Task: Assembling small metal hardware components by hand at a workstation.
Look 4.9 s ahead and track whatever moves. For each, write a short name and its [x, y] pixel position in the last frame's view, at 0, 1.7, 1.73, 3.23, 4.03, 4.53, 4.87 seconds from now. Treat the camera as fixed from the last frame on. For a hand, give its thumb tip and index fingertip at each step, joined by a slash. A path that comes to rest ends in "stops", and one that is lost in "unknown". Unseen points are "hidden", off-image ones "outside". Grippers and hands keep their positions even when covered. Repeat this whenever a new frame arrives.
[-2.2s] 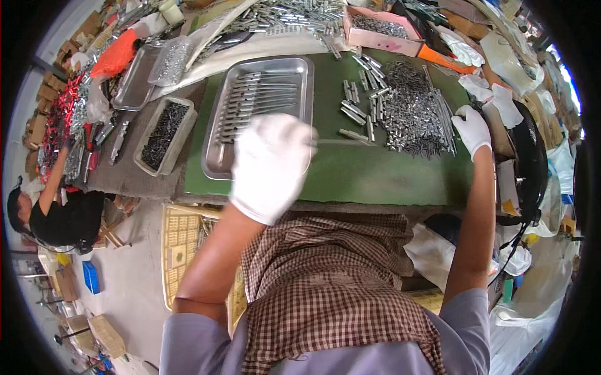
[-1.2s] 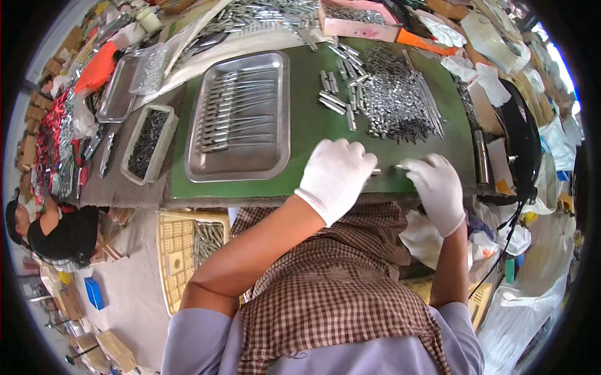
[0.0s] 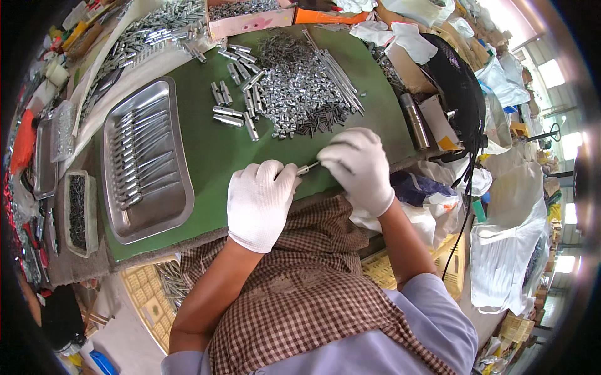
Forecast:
steel cylinder hammer: [415, 120] [415, 120] [415, 120] [350, 166] [424, 121] stops
metal cylindrical handle: [301, 171] [302, 169] [302, 168] [303, 170] [196, 204] [136, 205] [138, 198]
thin metal rod: [316, 164] [313, 164] [313, 164] [321, 159] [239, 176] [164, 189] [166, 186]
thin metal rod: hidden hidden hidden hidden hidden [365, 68] [363, 126]
left hand: [293, 181]/[293, 172] [292, 178]/[291, 168] [292, 178]/[291, 168] [295, 179]/[296, 168] [202, 202]/[197, 196] [140, 202]/[130, 186] [149, 196]/[142, 181]
right hand: [333, 155]/[329, 151] [323, 159]/[320, 153] [322, 160]/[319, 155] [346, 183]/[357, 143] [345, 68]/[352, 66] [369, 80]/[369, 75] [373, 139]/[369, 125]

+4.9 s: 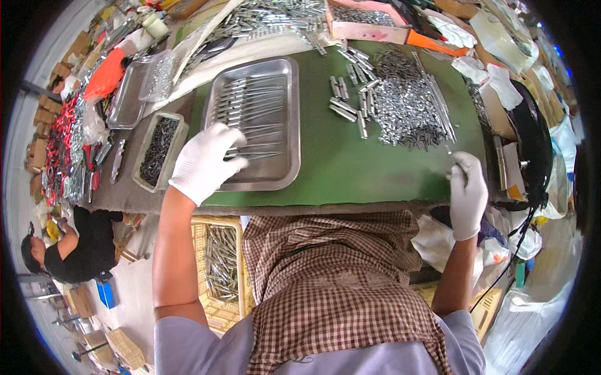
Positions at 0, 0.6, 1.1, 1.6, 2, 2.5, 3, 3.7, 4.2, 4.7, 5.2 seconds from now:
steel cylinder hammer: [501, 163] [501, 163] [501, 163] [501, 163] [501, 163] [501, 163] [501, 163] [501, 163] [495, 157] [419, 200] [418, 197]
metal cylindrical handle: [233, 157] [225, 165] stops
metal cylindrical handle: [343, 113] [351, 145] [394, 183] stops
thin metal rod: [450, 154] [405, 183] [420, 163] [420, 177] [408, 184] [411, 179] [419, 178] [419, 177] [419, 176] [424, 174] [425, 176]
left hand: [242, 159]/[239, 143] [341, 144]/[339, 139] [380, 187]/[384, 182] [382, 189]/[383, 184] [383, 189]/[384, 184] [383, 190]/[383, 184] [383, 189]/[383, 183] [383, 190]/[378, 185] [384, 188]/[385, 182] stops
right hand: [456, 168]/[455, 155] [420, 191]/[417, 183] [427, 182]/[424, 173] [430, 183]/[430, 176] [422, 189]/[420, 181] [427, 171]/[429, 163] [434, 154]/[434, 150] [398, 191]/[398, 181] [490, 166]/[502, 149] [417, 226]/[424, 186] [413, 217]/[431, 181]

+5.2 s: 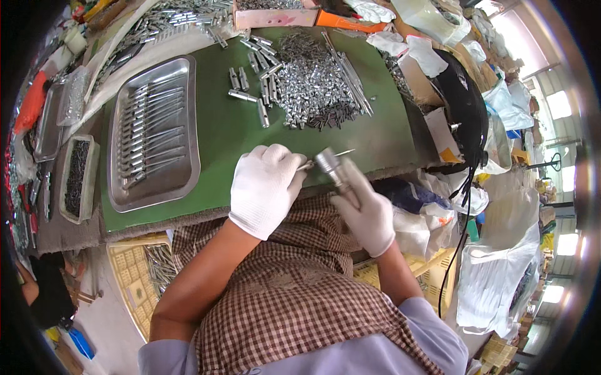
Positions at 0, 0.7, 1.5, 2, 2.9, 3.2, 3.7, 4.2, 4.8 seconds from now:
steel cylinder hammer: [338, 176] [429, 128] stops
metal cylindrical handle: [306, 166] [223, 168] [161, 179] [133, 184] stops
thin metal rod: [343, 153] [265, 157] [198, 164] [163, 169] stops
metal cylindrical handle: [243, 96] [243, 96] [243, 96] [280, 109] [306, 163] [308, 164] [309, 163] [309, 163] [302, 158]
thin metal rod: hidden hidden [330, 139] [320, 158] [320, 160] [321, 159] [332, 154] [329, 155] [315, 156]
left hand: [299, 171]/[299, 163] [223, 173]/[221, 167] [198, 121]/[204, 103] [265, 116]/[273, 102] [293, 173]/[295, 163] [295, 174]/[297, 164] [298, 174]/[299, 163] [299, 174]/[300, 163] [296, 171]/[293, 162]
right hand: [338, 198]/[352, 157] [357, 75]/[362, 74] [353, 148]/[343, 136] [339, 164]/[335, 157] [334, 158]/[332, 153] [337, 150]/[336, 146] [341, 112]/[342, 109] [339, 133]/[335, 127] [319, 159]/[321, 151]

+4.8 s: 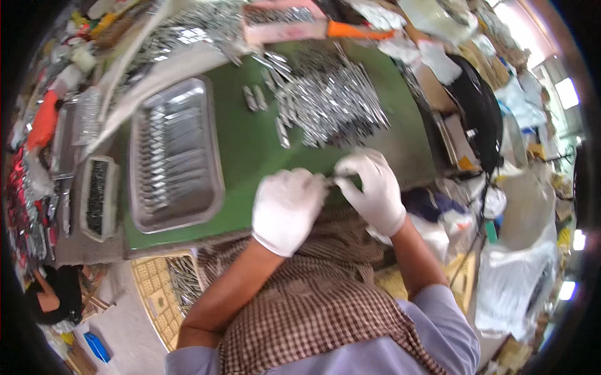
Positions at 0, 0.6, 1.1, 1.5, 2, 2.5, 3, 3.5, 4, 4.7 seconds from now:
steel cylinder hammer: [445, 140] [445, 140] [444, 132] [376, 192] [441, 142] [448, 145] stops
metal cylindrical handle: [328, 181] [331, 181] [333, 182] [336, 185] [337, 183] [203, 197] [168, 200] [163, 212] stops
thin metal rod: [340, 177] [351, 175] [359, 174] [349, 180] [360, 174] [243, 179] [197, 187] [195, 202] stops
metal cylindrical handle: [283, 133] [283, 133] [283, 133] [283, 133] [283, 133] [283, 133] [283, 133] [284, 128] [330, 186] [332, 186]
thin metal rod: hidden hidden hidden hidden hidden hidden [385, 81] [350, 169] [354, 176] [358, 175]
left hand: [322, 192]/[320, 184] [333, 194]/[332, 184] [322, 190]/[321, 183] [323, 194]/[326, 184] [332, 190]/[332, 176] [211, 200]/[206, 192] [174, 206]/[166, 190] [281, 146]/[287, 135] [322, 191]/[320, 182] [319, 194]/[319, 186]
right hand: [344, 181]/[346, 174] [351, 191]/[349, 183] [437, 144]/[447, 124] [357, 214]/[366, 171] [433, 146]/[447, 132] [384, 99]/[391, 98] [401, 96]/[400, 91] [376, 171]/[371, 163] [377, 179]/[375, 174] [375, 152]/[375, 143]

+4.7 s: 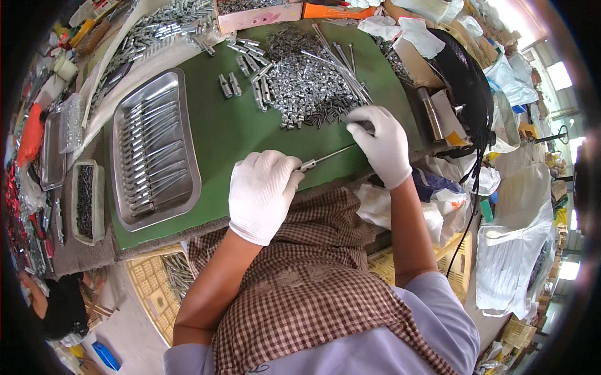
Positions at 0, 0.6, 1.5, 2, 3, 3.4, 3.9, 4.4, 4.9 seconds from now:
steel cylinder hammer: [430, 114] [430, 114] [428, 108] [350, 164] [426, 117] stops
metal cylindrical handle: [307, 166] [308, 165] [308, 169] [306, 166] [314, 187] [147, 210] [145, 212] stops
thin metal rod: [335, 153] [324, 161] [335, 154] [321, 158] [344, 187] [169, 203] stops
metal cylindrical handle: [235, 84] [235, 84] [235, 84] [235, 84] [235, 84] [235, 84] [235, 84] [236, 114] [307, 169]
thin metal rod: hidden hidden hidden hidden hidden hidden [351, 61] [328, 164] [326, 164]
left hand: [296, 176]/[294, 168] [297, 175]/[294, 170] [299, 180]/[296, 176] [295, 176]/[295, 168] [309, 191]/[308, 185] [144, 207]/[143, 200] [157, 162]/[159, 156] [224, 116]/[228, 110] [297, 179]/[298, 169]
right hand: [353, 128]/[351, 119] [327, 163]/[322, 150] [413, 129]/[424, 109] [350, 181]/[353, 138] [355, 69]/[356, 62] [338, 54]/[341, 50] [360, 83]/[358, 77] [349, 167]/[345, 160] [345, 161]/[341, 156]

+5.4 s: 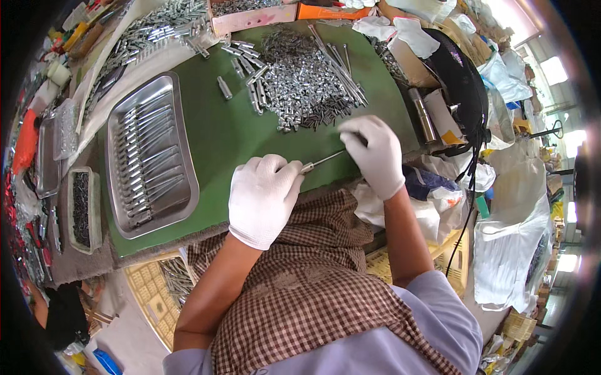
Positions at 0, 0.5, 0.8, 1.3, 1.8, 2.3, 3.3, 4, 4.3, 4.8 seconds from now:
metal cylindrical handle: [306, 168] [306, 169] [305, 168] [300, 171] [305, 168] [305, 168] [304, 175] [241, 199] [145, 218] hidden
thin metal rod: [329, 157] [323, 161] [320, 164] [318, 163] [317, 163] [317, 164] [330, 171] [273, 187] [170, 206] hidden
thin metal rod: hidden hidden hidden hidden hidden hidden hidden [262, 139] [300, 132] [318, 122]
left hand: [295, 178]/[297, 171] [297, 180]/[298, 169] [296, 179]/[298, 168] [296, 179]/[296, 169] [292, 179]/[295, 168] [294, 178]/[295, 168] [300, 177]/[301, 172] [241, 207]/[236, 195] [144, 202]/[140, 195] [172, 152]/[177, 145]
right hand: [342, 138]/[340, 133] [329, 145]/[332, 140] [319, 166]/[321, 160] [311, 172]/[315, 166] [325, 163]/[323, 158] [324, 162]/[323, 157] [359, 72]/[357, 70] [296, 150]/[281, 149] [328, 156]/[309, 152] [333, 148]/[323, 142]

